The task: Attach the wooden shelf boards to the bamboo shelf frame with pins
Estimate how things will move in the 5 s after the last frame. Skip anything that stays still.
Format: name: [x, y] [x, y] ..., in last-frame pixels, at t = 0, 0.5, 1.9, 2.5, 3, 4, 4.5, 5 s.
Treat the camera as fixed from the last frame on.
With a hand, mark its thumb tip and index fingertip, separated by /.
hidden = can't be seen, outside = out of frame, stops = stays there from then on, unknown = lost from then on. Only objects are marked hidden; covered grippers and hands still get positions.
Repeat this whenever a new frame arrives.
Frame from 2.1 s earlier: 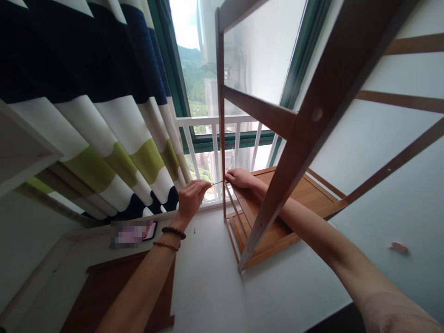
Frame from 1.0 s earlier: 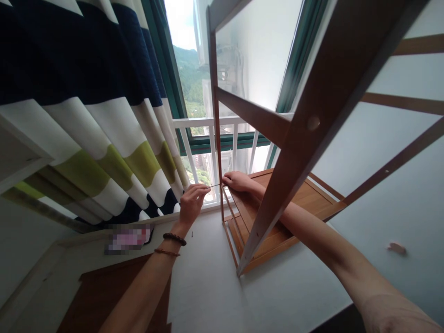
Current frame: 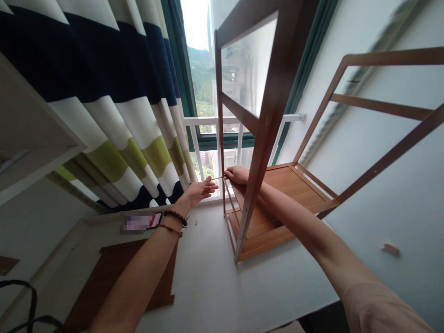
left hand: [214, 178]/[214, 185] [213, 176]/[212, 175] [210, 177]/[211, 178] [207, 176]/[211, 177] [208, 177]/[213, 182] [212, 183]/[213, 182] [211, 179]/[212, 175] [205, 179]/[206, 178]

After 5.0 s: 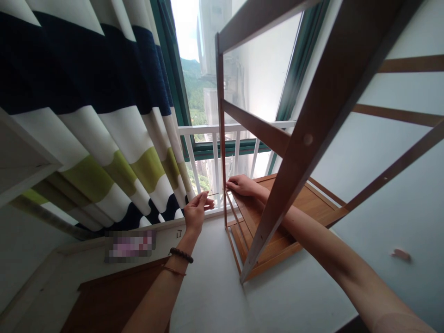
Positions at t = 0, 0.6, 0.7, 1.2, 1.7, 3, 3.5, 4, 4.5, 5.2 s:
metal hex key: [214, 194] [219, 232] [223, 244] [215, 286] [207, 276] [220, 281] [221, 286] [221, 292] [224, 291] [225, 287]
small metal screw: hidden hidden hidden [195, 246] [195, 246] hidden [204, 280] [221, 299] [258, 304] [327, 255]
left hand: [207, 194]/[207, 192] [214, 244]/[215, 236] [219, 257]/[217, 249] [213, 299]/[212, 298] [185, 275]/[190, 269] [195, 262]/[198, 261] [204, 276]/[203, 280] [221, 296]/[221, 298] [226, 295]/[225, 285] [249, 268]/[243, 267]
right hand: [227, 187]/[229, 190] [271, 239]/[271, 244] [275, 267]/[275, 273] [222, 303]/[213, 288] [210, 269]/[207, 275] [221, 286]/[219, 279] [221, 296]/[215, 290] [225, 303]/[224, 303] [258, 298]/[262, 299] [333, 249]/[332, 251]

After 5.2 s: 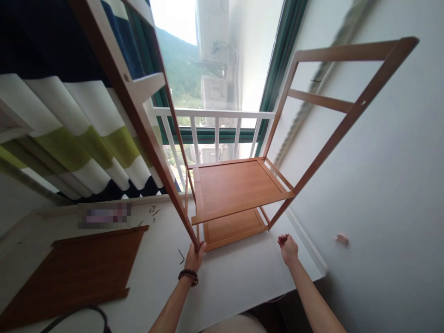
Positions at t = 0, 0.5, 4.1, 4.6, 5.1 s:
bamboo shelf frame: [239, 157] [233, 159] [216, 160] stops
wooden shelf board: [237, 187] [237, 186] [214, 186] stops
left hand: [206, 242]/[202, 242] [207, 239]/[204, 238] [165, 216]/[150, 201] [157, 214]/[155, 207] [158, 213]/[153, 213]
right hand: [287, 233]/[287, 236] [270, 220]/[270, 220] [268, 201]/[266, 202] stops

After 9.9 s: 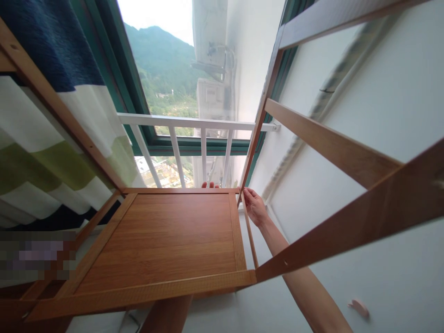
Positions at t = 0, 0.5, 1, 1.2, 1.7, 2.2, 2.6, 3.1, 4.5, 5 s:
bamboo shelf frame: [194, 199] [193, 198] [186, 197] [182, 197] [179, 191] [187, 193] stops

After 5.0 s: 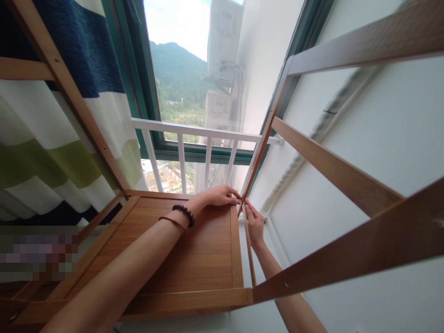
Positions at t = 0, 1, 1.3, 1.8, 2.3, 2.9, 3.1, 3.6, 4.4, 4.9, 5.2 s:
left hand: [242, 203]/[241, 201] [240, 202]/[242, 200] [239, 202]/[240, 200] [232, 206]/[234, 206] [216, 261]/[223, 247] outside outside outside outside outside outside
right hand: [247, 206]/[244, 199] [247, 208]/[245, 198] [248, 208]/[246, 197] [248, 212]/[249, 201] [265, 255]/[261, 244] outside outside outside outside outside outside

